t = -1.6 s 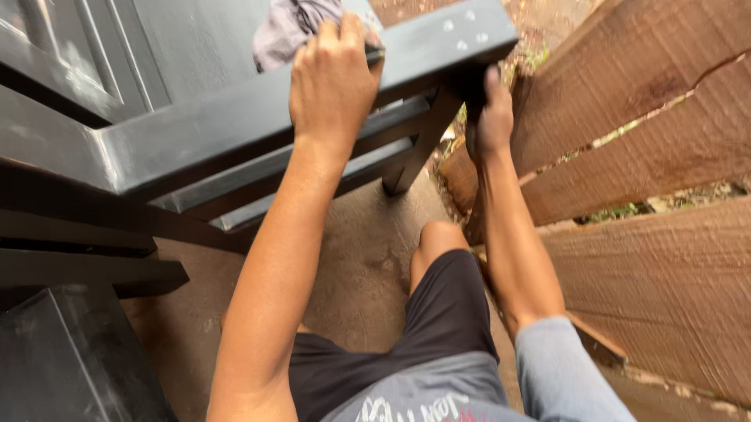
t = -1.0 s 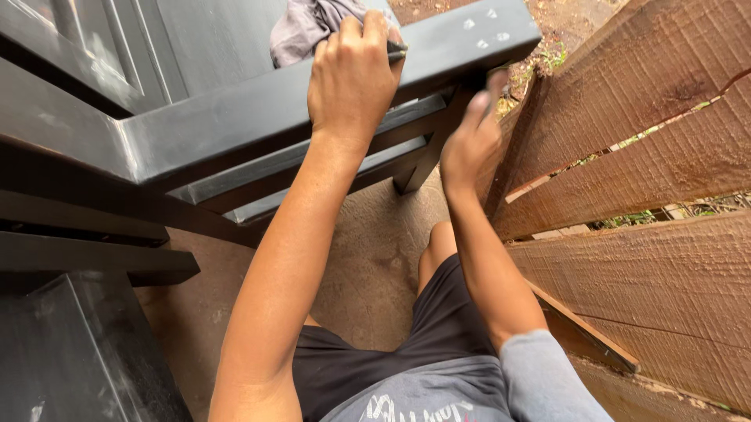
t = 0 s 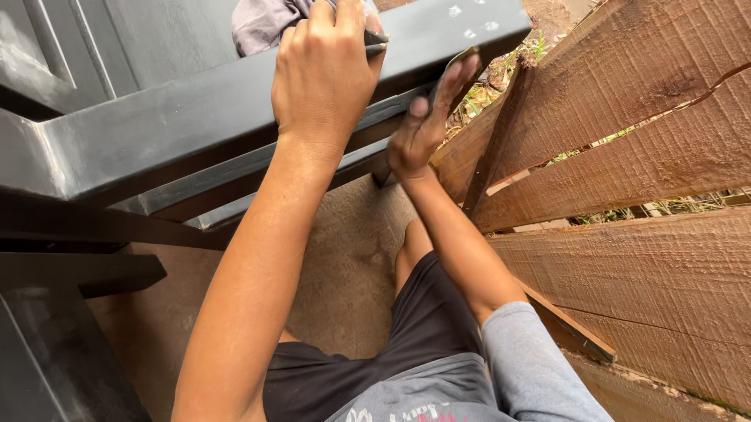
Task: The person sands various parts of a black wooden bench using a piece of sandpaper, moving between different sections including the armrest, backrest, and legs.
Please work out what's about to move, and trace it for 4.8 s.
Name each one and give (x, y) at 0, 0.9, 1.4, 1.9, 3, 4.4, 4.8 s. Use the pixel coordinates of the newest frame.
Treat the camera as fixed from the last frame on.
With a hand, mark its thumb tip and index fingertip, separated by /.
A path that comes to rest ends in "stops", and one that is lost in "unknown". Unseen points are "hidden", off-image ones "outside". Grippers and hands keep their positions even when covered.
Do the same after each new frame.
dark gray sandpaper piece with yellow backing: (455, 68) (372, 215) (365, 213) (428, 155) (360, 105) (342, 236) (316, 256)
small folded sandpaper wad: (374, 41) (384, 28) (372, 72) hidden (146, 58) hidden hidden
left hand: (373, 19)/(351, 13) (372, 24)/(361, 32) (362, 46)/(355, 12) unknown
right hand: (444, 93)/(482, 56) (386, 217)/(383, 216) (382, 209)/(374, 207) (435, 171)/(432, 153) (338, 130)/(324, 112) (348, 232)/(341, 230) (321, 255)/(314, 250)

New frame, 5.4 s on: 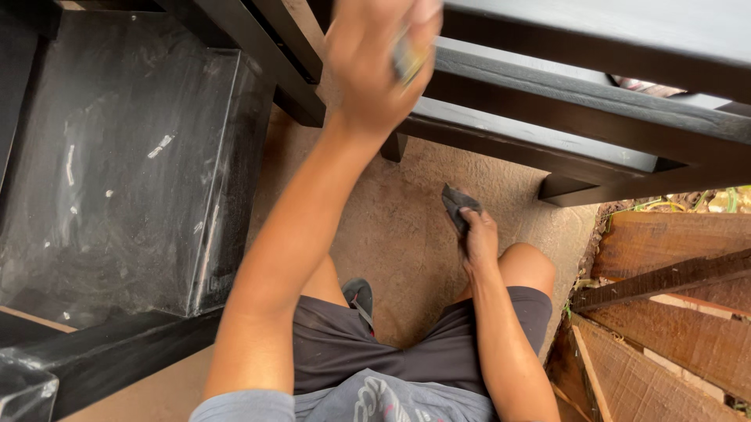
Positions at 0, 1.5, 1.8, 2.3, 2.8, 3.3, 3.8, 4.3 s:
dark gray sandpaper piece with yellow backing: (459, 206) (456, 81) (724, 131) (615, 150) (475, 100) (473, 105) (429, 97) (612, 137)
small folded sandpaper wad: (405, 59) (376, 104) (378, 104) (378, 107) (377, 108) (372, 112) (369, 114) (378, 114)
left hand: (389, 31)/(390, 18) (398, 95)/(340, 64) (399, 95)/(341, 63) (405, 106)/(343, 68) (405, 117)/(340, 65) (402, 112)/(333, 68) (375, 107)/(368, 82) (409, 110)/(365, 88)
right hand: (465, 210)/(459, 191) (466, 101)/(465, 55) (686, 160)/(701, 119) (623, 172)/(624, 142) (475, 108)/(457, 92) (469, 111)/(446, 90) (439, 118)/(413, 94) (580, 161)/(628, 140)

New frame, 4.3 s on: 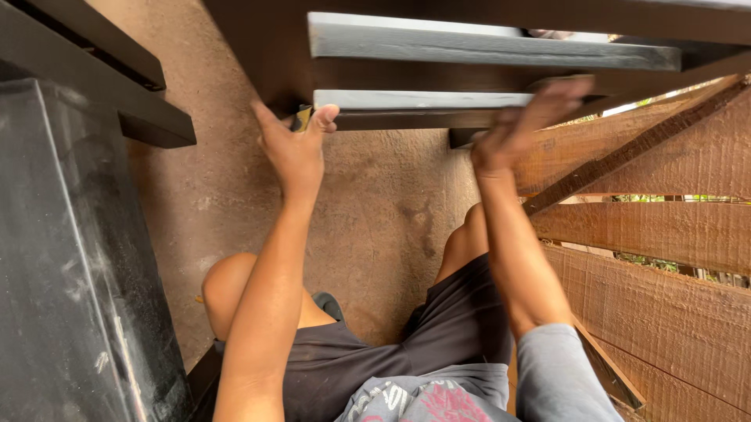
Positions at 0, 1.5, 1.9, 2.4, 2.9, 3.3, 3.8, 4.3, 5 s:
dark gray sandpaper piece with yellow backing: (559, 89) (388, 94) (438, 98) (427, 156) (424, 166) (429, 168) (432, 178) (441, 180) (409, 170)
small folded sandpaper wad: (302, 118) (315, 119) (311, 124) (311, 123) (347, 153) (404, 170) (405, 171) (409, 174) (362, 167)
left hand: (341, 105)/(271, 89) (333, 111)/(264, 85) (336, 116)/(260, 94) (336, 114)/(262, 97) (368, 138)/(314, 115) (427, 166)/(417, 151) (429, 172)/(421, 158) (435, 173)/(430, 167) (371, 152)/(362, 142)
right hand: (531, 118)/(577, 90) (362, 137)/(365, 102) (434, 101)/(430, 80) (428, 176)/(425, 152) (436, 172)/(430, 171) (441, 172)/(435, 177) (431, 182)/(428, 171) (437, 180)/(444, 158) (405, 160)/(409, 156)

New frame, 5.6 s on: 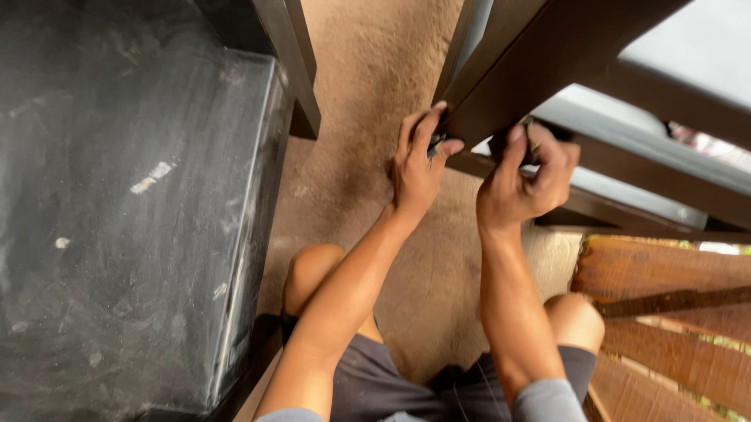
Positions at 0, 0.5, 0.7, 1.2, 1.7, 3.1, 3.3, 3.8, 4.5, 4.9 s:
dark gray sandpaper piece with yellow backing: (516, 141) (535, 136) (480, 162) (514, 230) (522, 241) (590, 202) (639, 217) (552, 179) (602, 240) (592, 258)
small folded sandpaper wad: (435, 143) (441, 138) (439, 141) (442, 163) (492, 220) (432, 141) (439, 141) (437, 143) (493, 226) (548, 225)
left hand: (457, 137)/(442, 99) (465, 134)/(442, 97) (464, 137)/(442, 100) (470, 155)/(448, 152) (518, 233)/(507, 216) (468, 144)/(440, 97) (470, 146)/(443, 99) (468, 145)/(438, 106) (509, 199)/(509, 190) (563, 204)/(590, 203)
right hand: (521, 124)/(528, 126) (540, 125)/(551, 124) (491, 147)/(499, 148) (516, 226)/(522, 219) (518, 250)/(526, 226) (570, 199)/(591, 184) (608, 215)/(642, 202) (534, 187)/(554, 165) (613, 244)/(609, 231) (588, 261)/(596, 250)

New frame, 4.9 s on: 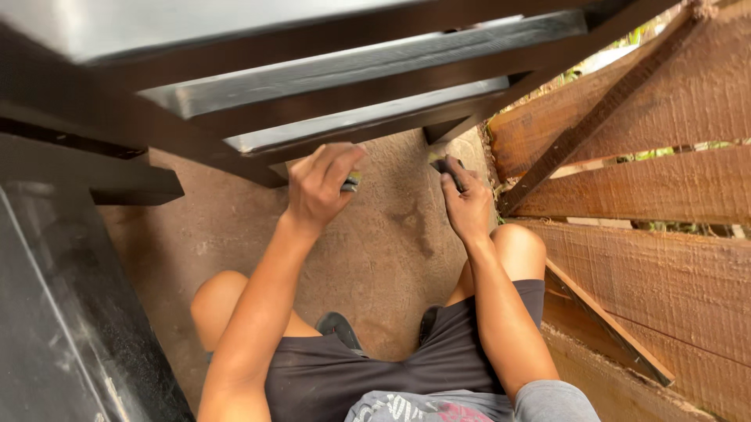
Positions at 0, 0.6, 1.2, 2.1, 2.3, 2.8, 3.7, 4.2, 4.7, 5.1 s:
dark gray sandpaper piece with yellow backing: (448, 170) (484, 166) (446, 124) (460, 120) (479, 109) (476, 112) (447, 165) (405, 165) (483, 146) (495, 93)
small folded sandpaper wad: (351, 182) (413, 124) (407, 126) (405, 131) (404, 129) (408, 127) (402, 117) (405, 119) (484, 93) (472, 89)
left hand: (358, 152)/(366, 142) (410, 101)/(427, 86) (402, 103)/(422, 78) (400, 108)/(410, 83) (396, 117)/(411, 90) (402, 103)/(412, 77) (399, 106)/(407, 88) (396, 128)/(394, 106) (471, 43)/(489, 20) (459, 45)/(468, 24)
right hand: (445, 175)/(450, 160) (485, 169)/(479, 174) (447, 122)/(468, 106) (452, 118)/(487, 98) (462, 119)/(497, 105) (455, 119)/(490, 98) (446, 169)/(445, 153) (410, 169)/(401, 177) (479, 149)/(477, 131) (487, 117)/(488, 86)

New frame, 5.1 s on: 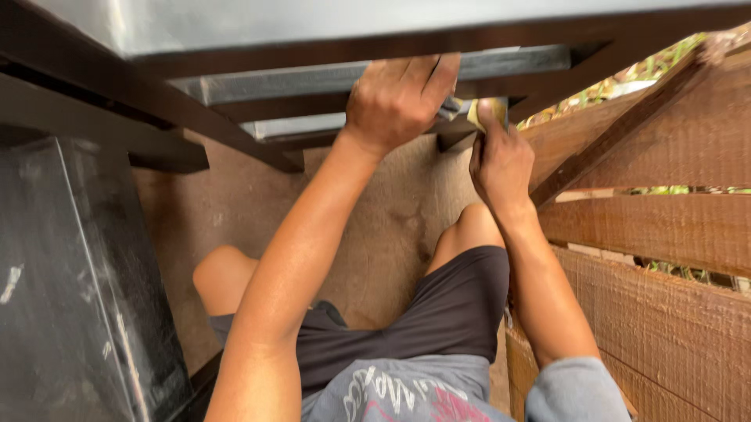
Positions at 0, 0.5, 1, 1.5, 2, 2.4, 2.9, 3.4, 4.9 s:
dark gray sandpaper piece with yellow backing: (488, 113) (488, 106) (490, 106) (490, 102) (487, 105) (484, 103) (475, 115) (426, 128) (377, 67)
small folded sandpaper wad: (451, 108) (453, 96) (454, 93) (450, 90) (453, 91) (449, 94) (396, 171) (222, 180) (239, 139)
left hand: (441, 68)/(449, 51) (448, 63)/(449, 52) (451, 60)/(449, 52) (444, 68)/(449, 61) (447, 70)/(450, 68) (442, 69)/(442, 72) (387, 160)/(400, 126) (249, 160)/(201, 154) (274, 140)/(217, 113)
right hand: (480, 134)/(482, 105) (482, 124)/(485, 103) (483, 123)/(486, 103) (478, 118)/(482, 102) (479, 127)/(482, 106) (476, 119)/(478, 101) (469, 139)/(470, 103) (425, 152)/(421, 119) (375, 97)/(364, 62)

